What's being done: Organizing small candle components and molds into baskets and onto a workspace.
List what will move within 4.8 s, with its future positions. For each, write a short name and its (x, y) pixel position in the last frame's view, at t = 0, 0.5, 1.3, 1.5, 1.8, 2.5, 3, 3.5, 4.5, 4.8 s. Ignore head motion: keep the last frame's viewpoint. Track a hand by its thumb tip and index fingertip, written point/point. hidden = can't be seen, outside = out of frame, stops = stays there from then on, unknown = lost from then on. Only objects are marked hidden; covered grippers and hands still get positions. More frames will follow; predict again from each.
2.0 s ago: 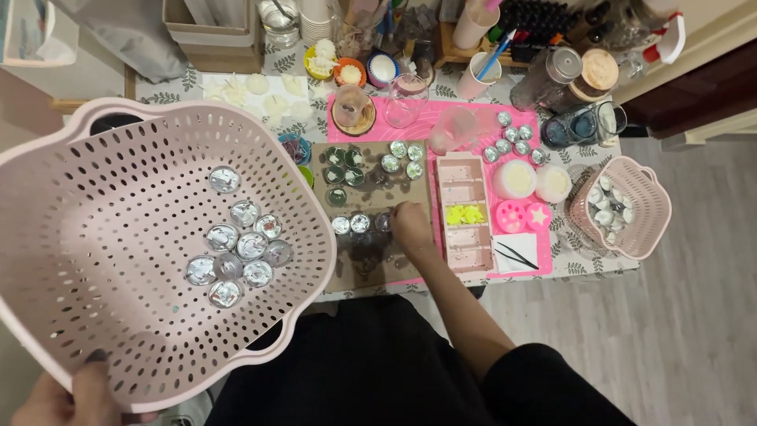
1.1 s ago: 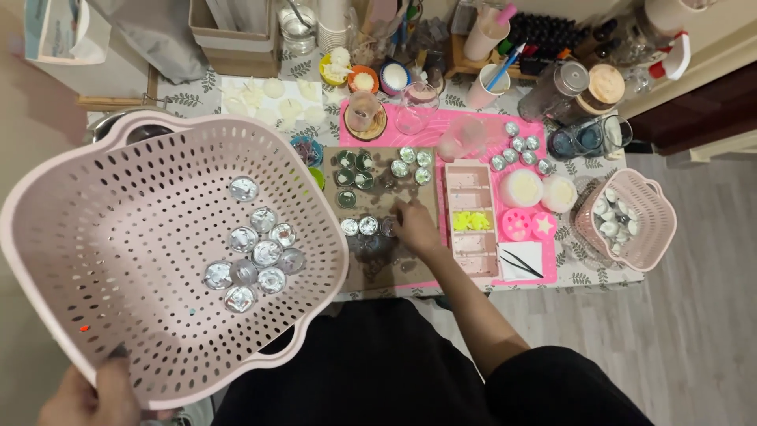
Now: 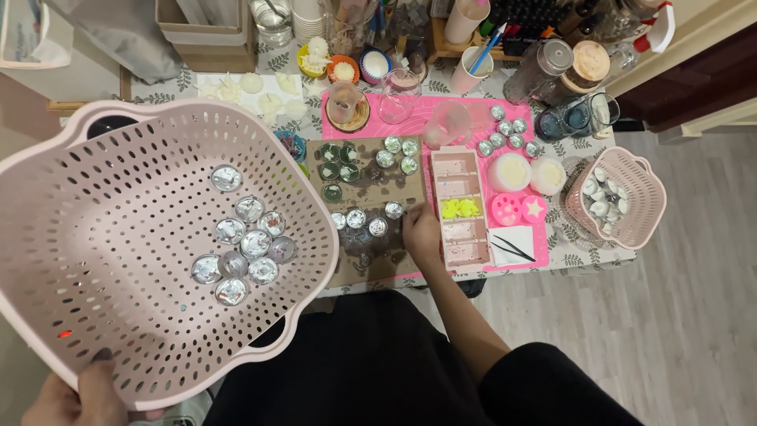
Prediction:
large pink perforated basket: (160, 251) (161, 255) (160, 248) (163, 248) (187, 247) (144, 255) (138, 248) (164, 244) (141, 230) (138, 231)
silver tealight cup: (394, 211) (394, 214) (392, 220) (394, 218) (380, 219) (366, 196) (402, 219) stops
silver tealight cup: hidden hidden hidden hidden hidden hidden (359, 233) (359, 234) (360, 238) (346, 242)
left hand: (104, 367)/(98, 349) (104, 367)/(99, 347) (107, 359)/(102, 342) (110, 356)/(111, 341) (133, 348)/(137, 339) (90, 360)/(90, 341) (76, 361)/(72, 346) (99, 350)/(98, 335) (58, 359)/(49, 333) (58, 371)/(43, 340)
right hand: (407, 212)/(414, 212) (381, 232)/(381, 234) (380, 232)/(392, 223) (383, 232)/(392, 222) (369, 212)/(376, 198) (377, 190)/(378, 191) (354, 226)/(362, 225) (258, 206)/(252, 196) (366, 231)/(371, 224) (354, 235)/(359, 235)

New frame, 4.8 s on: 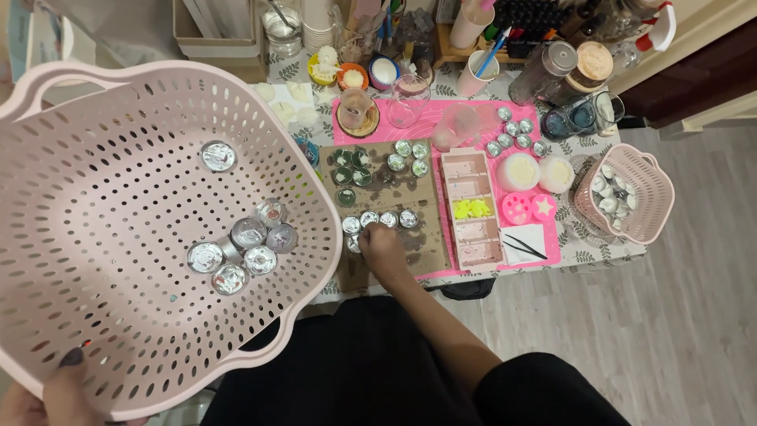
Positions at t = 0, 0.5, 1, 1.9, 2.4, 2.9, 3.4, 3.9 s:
large pink perforated basket: (154, 239) (156, 231) (170, 237) (171, 246) (176, 246) (221, 245) (187, 249) (197, 253)
silver tealight cup: (365, 235) (389, 243) (379, 245) stops
silver tealight cup: (218, 155) (218, 155) (218, 155) (404, 212) (395, 240) stops
silver tealight cup: hidden hidden hidden hidden hidden (298, 256) (420, 237) (417, 238)
left hand: (82, 375)/(67, 346) (80, 366)/(65, 337) (102, 352)/(97, 335) (101, 363)/(90, 334) (96, 358)/(98, 341) (148, 347)/(144, 337) (118, 354)/(117, 341) (129, 351)/(131, 340)
right hand: (361, 237)/(366, 236) (396, 242)/(405, 240) (396, 209)/(403, 200) (419, 200)/(421, 204) (409, 230)/(418, 232) (304, 249)/(304, 246) (431, 232)/(430, 231) (426, 226)/(433, 220)

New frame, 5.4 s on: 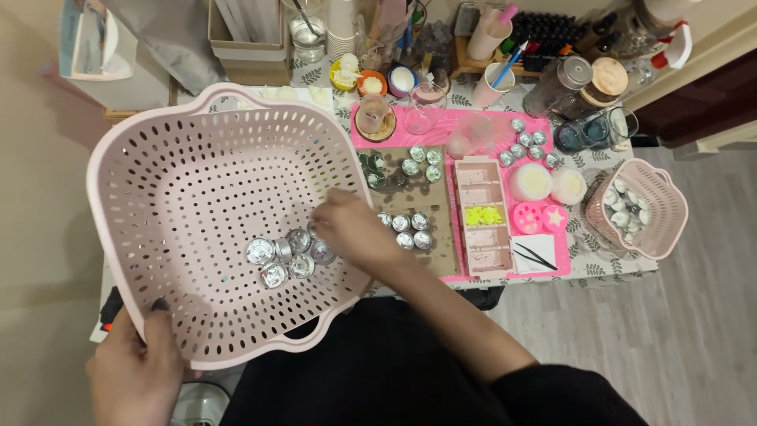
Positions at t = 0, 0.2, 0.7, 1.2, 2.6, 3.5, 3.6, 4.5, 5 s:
large pink perforated basket: (231, 225) (236, 226) (176, 232) (217, 237) (160, 193) (174, 224) (183, 230) (213, 222) (244, 211)
silver tealight cup: (298, 240) (297, 240) (372, 261) (360, 276) stops
silver tealight cup: hidden hidden (265, 246) (265, 246) (400, 242) (379, 274) stops
left hand: (160, 314)/(167, 312) (163, 315)/(165, 315) (111, 328)/(112, 321) (146, 321)/(148, 314) (117, 307)/(128, 312) (161, 339)/(171, 330) (167, 341)/(178, 336) (186, 332)/(203, 327) (190, 317)/(205, 305)
right hand: (319, 228)/(315, 220) (307, 233)/(307, 229) (382, 252)/(387, 256) (348, 214)/(354, 214) (416, 236)/(415, 236) (387, 252)/(390, 259) (388, 227)/(390, 234) (278, 243)/(286, 239) (280, 228)/(288, 229)

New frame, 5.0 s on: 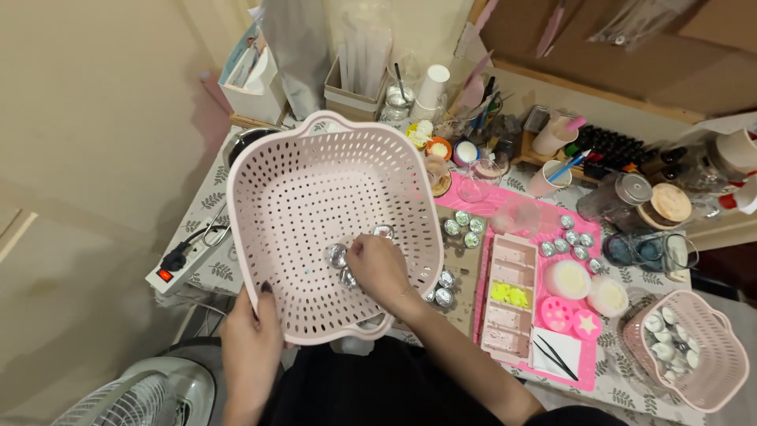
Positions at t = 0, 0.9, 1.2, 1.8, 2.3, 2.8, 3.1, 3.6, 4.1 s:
large pink perforated basket: (334, 228) (344, 185) (349, 175) (339, 168) (338, 178) (359, 197) (340, 199) (326, 192) (343, 214)
silver tealight cup: hidden (382, 224) (392, 216) (447, 331) (427, 331) stops
silver tealight cup: hidden hidden hidden (384, 231) (384, 231) (385, 250) (449, 258) (436, 337) (443, 335)
left hand: (265, 294)/(274, 291) (284, 253)/(291, 248) (287, 241)/(295, 239) (292, 233)/(297, 231) (291, 247)/(296, 242) (307, 262)/(310, 260) (293, 264)/(297, 264) (283, 268)/(283, 266) (297, 277)/(299, 274)
right hand: (351, 252)/(355, 257) (389, 215)/(391, 213) (399, 208)/(401, 206) (459, 329)/(459, 333) (441, 330)/(446, 330) (383, 246)/(387, 244) (454, 258)/(452, 253) (443, 339)/(445, 340) (456, 275)/(460, 263)

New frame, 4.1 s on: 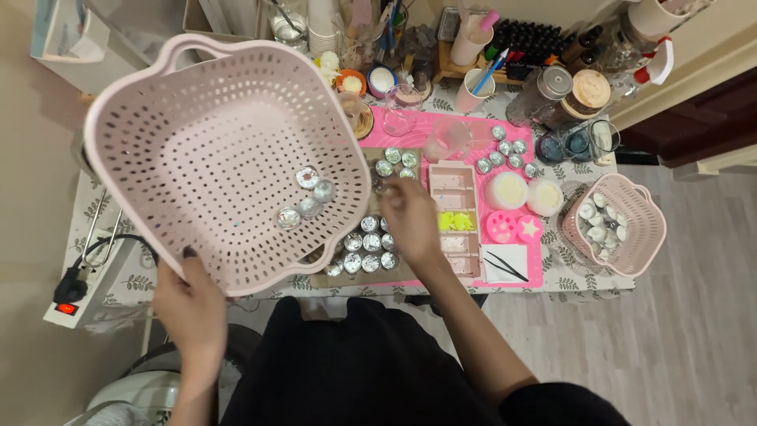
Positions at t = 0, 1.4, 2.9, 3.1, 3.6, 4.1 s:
large pink perforated basket: (227, 163) (263, 167) (272, 174) (275, 176) (207, 165) (190, 170)
silver tealight cup: (323, 191) (330, 202) (323, 225) (320, 225) (422, 202) (397, 216)
left hand: (190, 253)/(197, 248) (212, 252)/(219, 248) (223, 253)/(230, 243) (226, 255)/(233, 247) (176, 260)/(184, 261) (155, 270)/(167, 270)
right hand: (384, 197)/(386, 183) (344, 196)/(345, 192) (333, 224)/(334, 222) (330, 227)/(330, 225) (424, 210)/(424, 209) (402, 220)/(403, 222)

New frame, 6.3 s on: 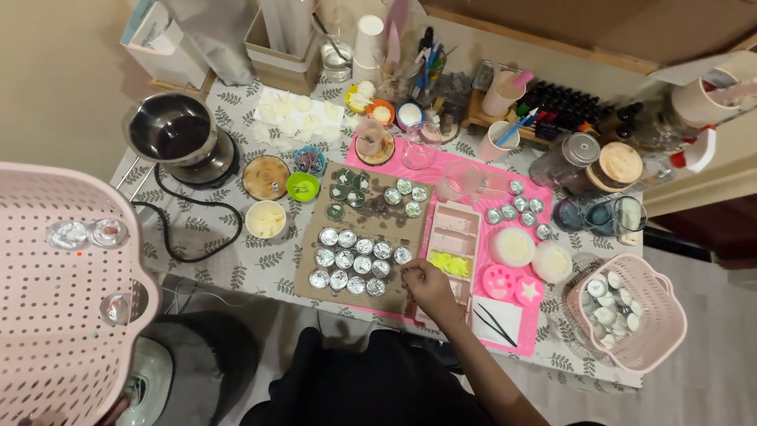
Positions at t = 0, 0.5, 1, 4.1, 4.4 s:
large pink perforated basket: hidden hidden (147, 173) hidden (176, 187)
right hand: (408, 272)/(404, 269) (385, 272)/(385, 263) (418, 280)/(458, 271) (401, 275)/(399, 266) (353, 230)/(356, 213)

